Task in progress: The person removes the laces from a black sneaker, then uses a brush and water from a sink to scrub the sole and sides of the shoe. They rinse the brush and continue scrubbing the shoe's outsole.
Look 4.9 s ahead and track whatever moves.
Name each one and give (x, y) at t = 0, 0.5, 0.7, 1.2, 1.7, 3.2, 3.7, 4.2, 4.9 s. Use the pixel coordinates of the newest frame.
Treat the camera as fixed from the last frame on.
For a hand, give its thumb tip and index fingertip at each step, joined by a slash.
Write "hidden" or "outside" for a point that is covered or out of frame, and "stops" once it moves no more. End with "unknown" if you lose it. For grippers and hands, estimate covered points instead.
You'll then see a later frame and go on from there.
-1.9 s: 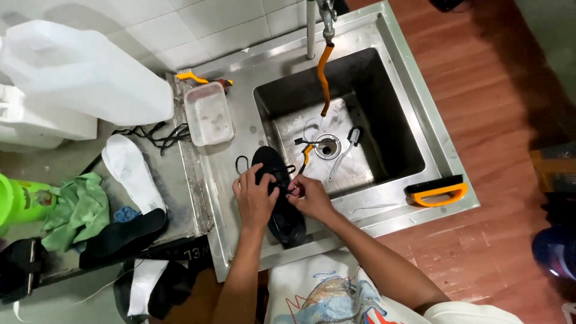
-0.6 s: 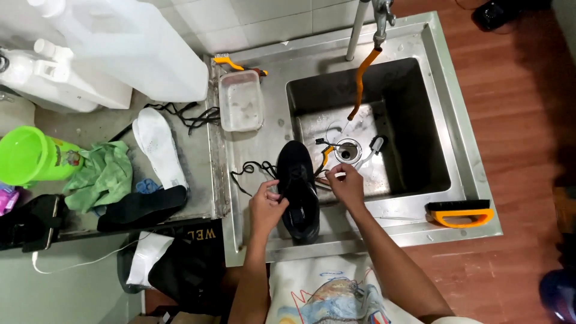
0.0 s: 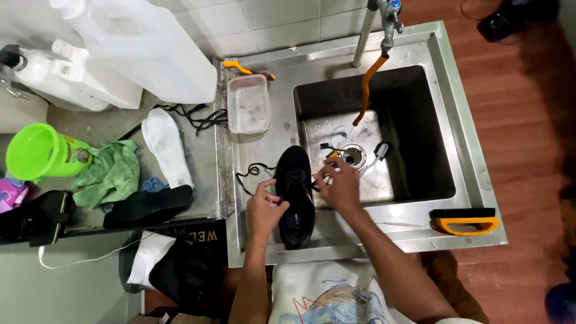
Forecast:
black shoelace: (268, 175) (265, 174) (262, 174) (292, 179) (255, 174) (262, 176) (276, 183) (277, 184) (246, 179)
left hand: (284, 205)/(275, 183) (283, 203)/(274, 185) (282, 203)/(273, 187) (281, 202)/(271, 183) (292, 187)/(292, 182) (260, 185)/(242, 174) (281, 189)/(279, 182) (279, 185)/(277, 188) (215, 183)/(202, 181)
right hand: (318, 177)/(322, 178) (293, 200)/(295, 190) (298, 194)/(301, 194) (362, 173)/(363, 173) (300, 212)/(313, 198) (304, 205)/(312, 199) (298, 212)/(295, 205) (301, 211)/(299, 200) (304, 206)/(305, 195)

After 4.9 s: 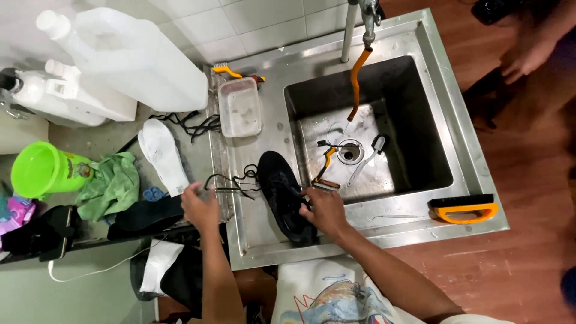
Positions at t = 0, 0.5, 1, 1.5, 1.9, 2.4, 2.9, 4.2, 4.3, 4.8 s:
black sneaker: (285, 197) (288, 199) (302, 192) (301, 193) (301, 193) (296, 195) (297, 196) (288, 199) stops
black shoelace: (243, 182) (245, 176) (255, 176) (253, 177) (256, 176) (255, 177) (256, 179) (312, 172) (318, 175) (291, 182)
left hand: (212, 188)/(200, 186) (283, 191)/(279, 191) (251, 187)/(234, 172) (289, 195)/(279, 176) (284, 193)/(280, 179) (284, 195)/(281, 181) (280, 195)/(277, 183) (273, 199)/(271, 188) (276, 197)/(271, 185) (281, 181)/(279, 182)
right hand: (301, 205)/(302, 194) (296, 201)/(300, 191) (311, 197)/(315, 184) (310, 184)/(303, 174) (295, 187)/(300, 184) (292, 194)/(294, 186) (305, 173)/(309, 174) (375, 139)/(378, 138) (352, 157)/(356, 148) (297, 198)/(299, 186)

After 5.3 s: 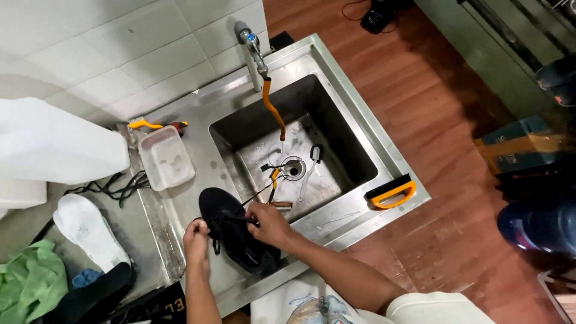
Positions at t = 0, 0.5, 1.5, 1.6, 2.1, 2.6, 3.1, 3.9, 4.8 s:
black shoelace: (229, 221) (242, 216) (209, 228) (210, 228) (233, 217) (204, 230) (189, 227) (199, 231) (216, 221)
left hand: (203, 222)/(206, 221) (240, 222)/(233, 211) (186, 235)/(185, 232) (197, 231)/(189, 227) (232, 218)/(230, 218) (155, 255)/(152, 257) (235, 216)/(229, 215) (161, 252)/(162, 249) (219, 232)/(210, 225)
right hand: (249, 225)/(248, 219) (251, 226)/(252, 218) (247, 222)/(248, 216) (243, 224)/(246, 217) (246, 223)/(246, 213) (250, 220)/(249, 212) (248, 223)/(248, 213) (251, 223)/(251, 210) (244, 202)/(247, 203)

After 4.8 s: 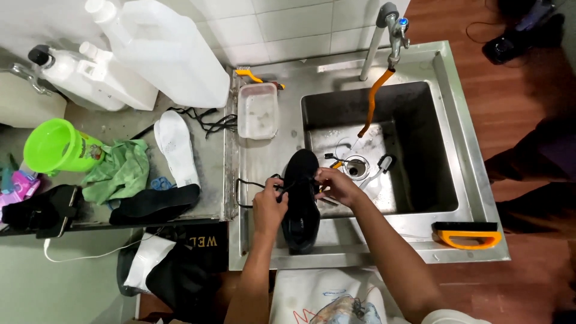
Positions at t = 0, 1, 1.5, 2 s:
black sneaker: (301, 201) (275, 204) stops
black shoelace: (284, 184) (384, 181) hidden hidden
left hand: (285, 194)/(280, 185) (258, 196)/(259, 183) (257, 193)/(257, 183) (272, 202)/(253, 179)
right hand: (316, 177)/(318, 179) (552, 153)/(546, 166) unknown

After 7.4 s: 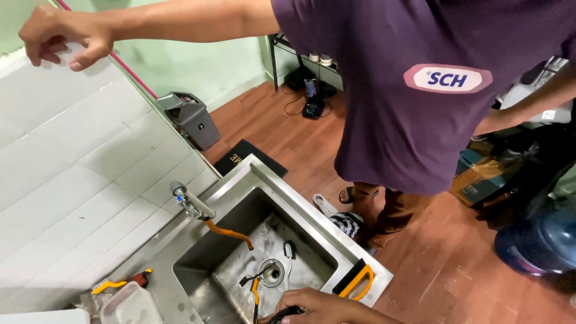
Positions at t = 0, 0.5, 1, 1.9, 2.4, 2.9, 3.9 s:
black shoelace: (283, 315) (265, 314) outside (269, 323) outside outside outside
right hand: (283, 315)/(278, 316) (263, 302)/(260, 309) (267, 313)/(272, 289) (258, 304)/(253, 313) outside outside outside

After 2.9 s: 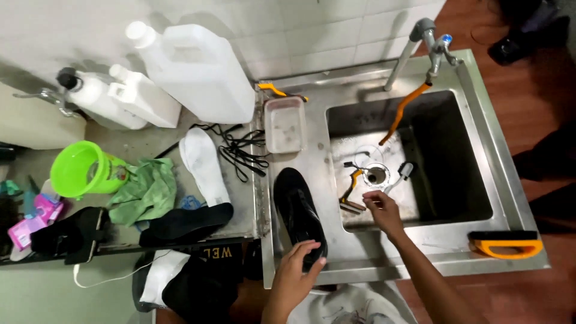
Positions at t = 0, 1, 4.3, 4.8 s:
black sneaker: (299, 216) (313, 208) hidden hidden
brown wooden scrub brush: (352, 207) (352, 207) (379, 148) (368, 162)
left hand: (323, 258)/(319, 244) (316, 184)/(320, 179) unknown
right hand: (365, 200)/(362, 197) (332, 232)/(336, 212) (375, 149)/(372, 151) (368, 163)/(371, 166)

